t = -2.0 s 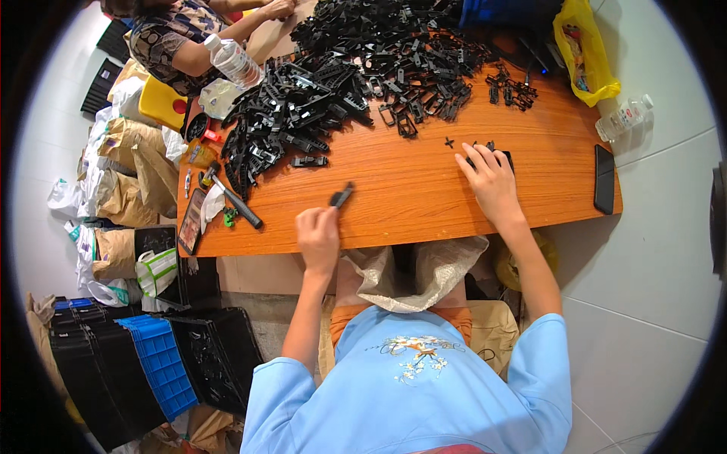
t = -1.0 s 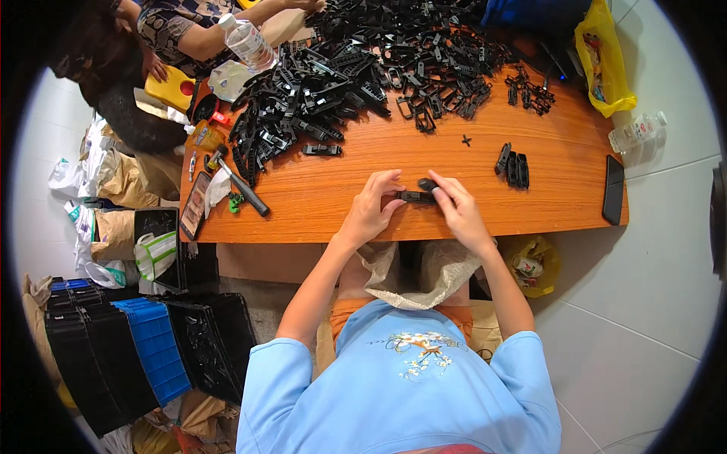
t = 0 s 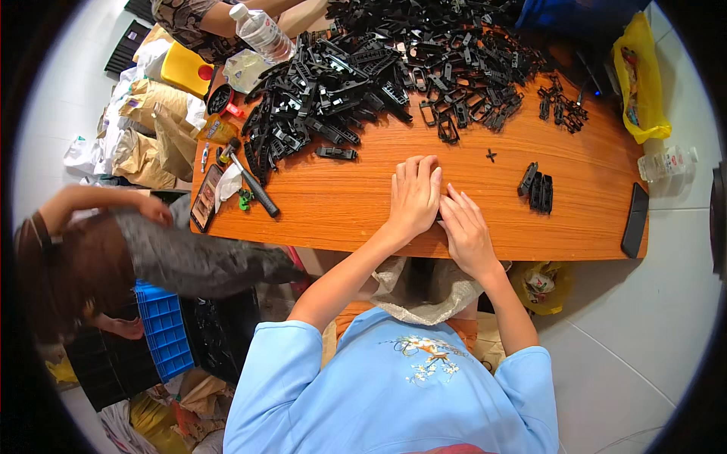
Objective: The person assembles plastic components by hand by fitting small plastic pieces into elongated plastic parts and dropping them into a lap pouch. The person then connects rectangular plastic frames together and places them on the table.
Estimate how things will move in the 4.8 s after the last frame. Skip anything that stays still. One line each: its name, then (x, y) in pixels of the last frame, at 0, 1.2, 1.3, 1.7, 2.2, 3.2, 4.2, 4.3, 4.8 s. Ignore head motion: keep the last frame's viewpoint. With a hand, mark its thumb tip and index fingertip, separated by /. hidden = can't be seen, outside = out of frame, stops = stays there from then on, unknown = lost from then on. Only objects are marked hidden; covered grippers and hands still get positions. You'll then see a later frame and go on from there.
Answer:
elongated black plastic part: (336, 152) (329, 152) (332, 167) (415, 187) (427, 194) (432, 203) hidden hidden hidden
small black plastic piece: (528, 178) (528, 178) (528, 178) (533, 170) (488, 190) (437, 199) hidden hidden hidden
left hand: (438, 174)/(432, 159) (360, 174)/(349, 156) (361, 186)/(350, 171) (401, 208)/(399, 203) (415, 208)/(416, 190) (417, 207)/(421, 196) (433, 172)/(432, 157) stops
right hand: (441, 223)/(440, 199) (438, 270)/(425, 249) (465, 241)/(467, 216) (522, 162)/(538, 149) (487, 183)/(496, 177) (446, 209)/(448, 186) (439, 216)/(441, 195) stops

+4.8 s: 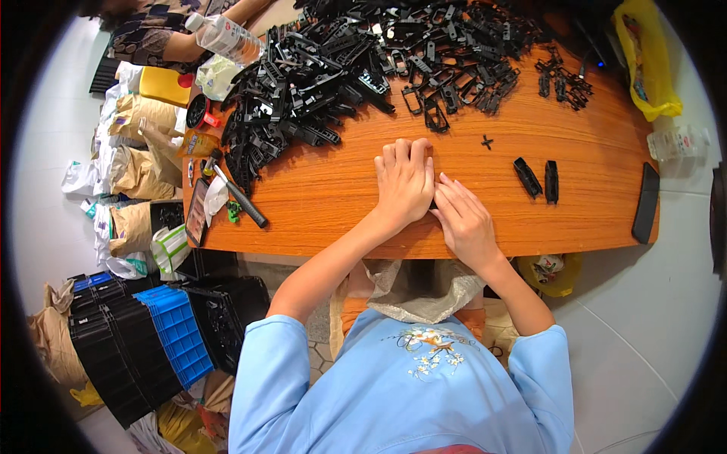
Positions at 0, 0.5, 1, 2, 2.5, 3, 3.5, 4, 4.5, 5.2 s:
elongated black plastic part: hidden hidden (393, 171) (426, 200) hidden hidden hidden hidden hidden hidden
small black plastic piece: (527, 177) (527, 177) (517, 169) (434, 203) (442, 202) (436, 211) (431, 220) hidden hidden hidden
elongated black plastic part: hidden hidden hidden hidden hidden hidden hidden (325, 135) (417, 184) (426, 191)
small black plastic piece: (551, 182) (551, 182) (551, 182) (551, 182) (551, 182) (551, 182) (551, 182) (551, 182) (544, 183) (456, 190)
left hand: (428, 163)/(425, 143) (389, 129)/(380, 121) (398, 193)/(385, 181) (418, 204)/(419, 171) (430, 168)/(426, 150) (432, 180)/(429, 156) (421, 168)/(417, 151) (327, 145)/(338, 134) (402, 176)/(394, 167) (407, 184)/(403, 178)
right hand: (435, 212)/(435, 190) (429, 266)/(426, 242) (510, 182)/(521, 160) (445, 212)/(439, 192) (453, 220)/(439, 199) (455, 223)/(441, 200) (451, 227)/(440, 208) (471, 239)/(470, 217) (541, 178)/(553, 162) (466, 196)/(469, 172)

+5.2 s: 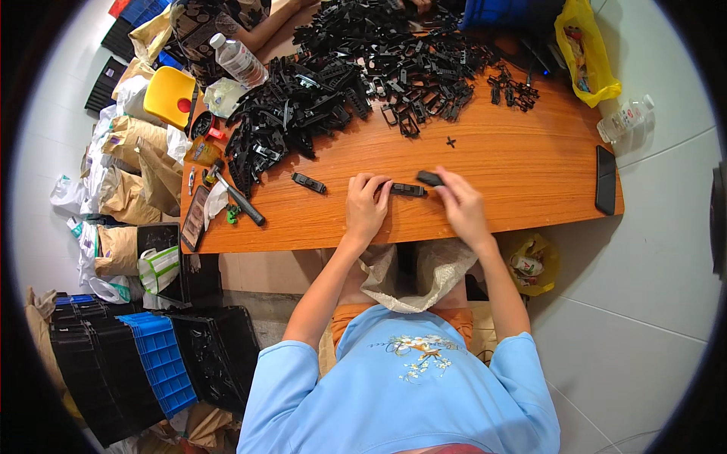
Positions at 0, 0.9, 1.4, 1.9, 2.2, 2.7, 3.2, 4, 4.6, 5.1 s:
small black plastic piece: (431, 178) (414, 191) hidden hidden hidden hidden hidden hidden hidden hidden
left hand: (389, 185)/(386, 180) (390, 164)/(390, 155) (387, 178)/(390, 156) (386, 169)/(389, 149) (387, 168)/(388, 148) (385, 166)/(385, 143) (389, 167)/(386, 144) (470, 233)/(460, 231) (479, 307)/(481, 300) (475, 306)/(480, 298)
right hand: (440, 188)/(441, 168) (414, 207)/(402, 185) (413, 212)/(400, 189) (416, 203)/(401, 181) (416, 201)/(402, 179) (415, 198)/(402, 179) (414, 199)/(403, 180) (480, 168)/(481, 154) (422, 142)/(428, 124) (415, 153)/(419, 132)

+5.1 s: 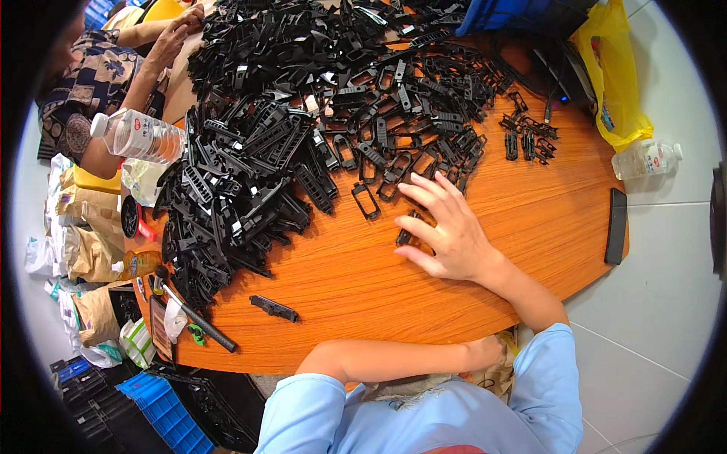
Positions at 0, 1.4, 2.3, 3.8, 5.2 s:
rectangular black plastic frame: hidden hidden hidden (467, 239) (386, 266)
left hand: (473, 363)/(478, 354) (475, 356)/(477, 347) (477, 354)/(478, 347) (305, 373)/(305, 369) (395, 276)/(392, 258)
right hand: (403, 249)/(407, 222) (457, 145)/(457, 130) (479, 135)/(481, 125) (473, 242)/(475, 226) (476, 228)/(480, 208)

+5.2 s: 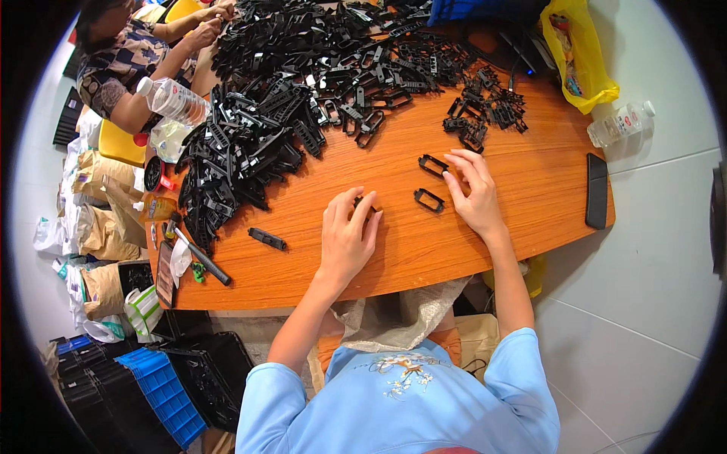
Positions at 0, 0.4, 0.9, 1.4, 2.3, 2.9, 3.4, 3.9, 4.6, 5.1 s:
elongated black plastic part: (267, 238) (267, 238) (235, 246) (231, 251) stops
rectangular black plastic frame: (365, 205) (382, 227) (369, 235) (368, 241) (368, 238) (368, 238) (368, 238) (373, 238) stops
rectangular black plastic frame: (428, 200) (405, 201) (367, 216) stops
rectangular black plastic frame: (433, 166) (407, 168) (368, 184) (369, 185) (369, 185) (369, 185) (360, 184) stops
rectangular black plastic frame: hidden hidden hidden hidden (358, 142) (334, 205) (335, 211) stops
rectangular black plastic frame: hidden hidden hidden (374, 139) (396, 147) (374, 162) (364, 161) (365, 164) (370, 174) (370, 174)
left hand: (373, 216)/(369, 197) (394, 238)/(387, 218) (280, 242)/(268, 225) (364, 251)/(365, 239) (358, 153)/(363, 143) (336, 200)/(337, 194) (343, 218)/(339, 202) (376, 244)/(371, 227) (385, 243)/(371, 228) (375, 254)/(366, 241)
right hand: (446, 177)/(448, 159) (410, 200)/(402, 177) (374, 208)/(363, 184) (389, 144)/(386, 123) (405, 140)/(405, 136) (378, 165)/(373, 153) (365, 193)/(364, 185) (370, 175)/(359, 158) (378, 143)/(370, 134) (359, 126)/(362, 113)

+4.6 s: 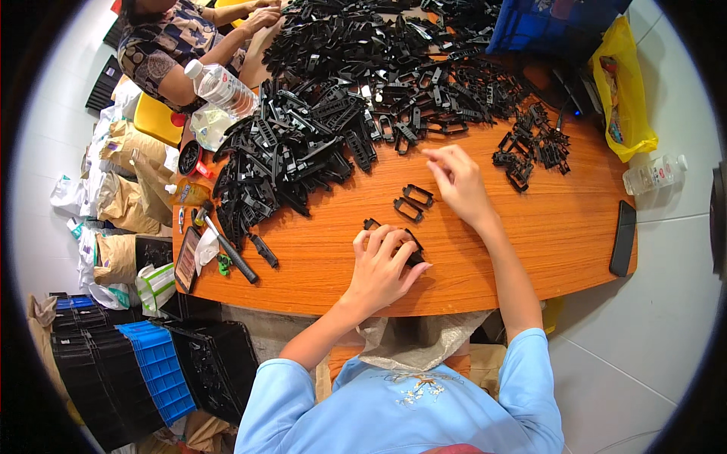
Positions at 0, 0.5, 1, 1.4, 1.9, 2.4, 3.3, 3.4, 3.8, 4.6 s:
rectangular black plastic frame: (411, 259) (413, 263) (407, 277) stops
rectangular black plastic frame: (408, 209) (408, 209) (408, 209) (408, 209) (408, 209) (408, 209) (407, 217) (406, 219) (389, 223) (389, 223)
rectangular black plastic frame: (418, 195) (418, 195) (418, 195) (418, 195) (418, 195) (418, 195) (418, 195) (418, 195) (398, 196) (388, 198)
rectangular black plastic frame: hidden (411, 137) (463, 176) (446, 230) (440, 237) (440, 237) (440, 237) (440, 237) (440, 237) hidden
rectangular black plastic frame: hidden (391, 162) (391, 162) (411, 167) (442, 161) hidden hidden hidden hidden hidden
rectangular black plastic frame: hidden hidden hidden hidden hidden (499, 157) (460, 200) (453, 202) (432, 209) (421, 206)
left hand: (422, 265)/(411, 248) (409, 274)/(404, 260) (402, 272)/(401, 254) (406, 169)/(408, 154) (443, 161)/(433, 151) (389, 195)/(391, 187) (402, 217)/(400, 208) (400, 217)/(399, 210) (398, 206)/(403, 192) (349, 165)/(372, 163)
right hand: (430, 165)/(423, 154) (412, 144)/(416, 131) (466, 186)/(468, 174) (455, 239)/(455, 232) (468, 214)/(470, 198) (494, 159)/(501, 147) (453, 206)/(458, 191) (445, 209)/(449, 192) (426, 219)/(425, 200) (371, 249)/(366, 212)

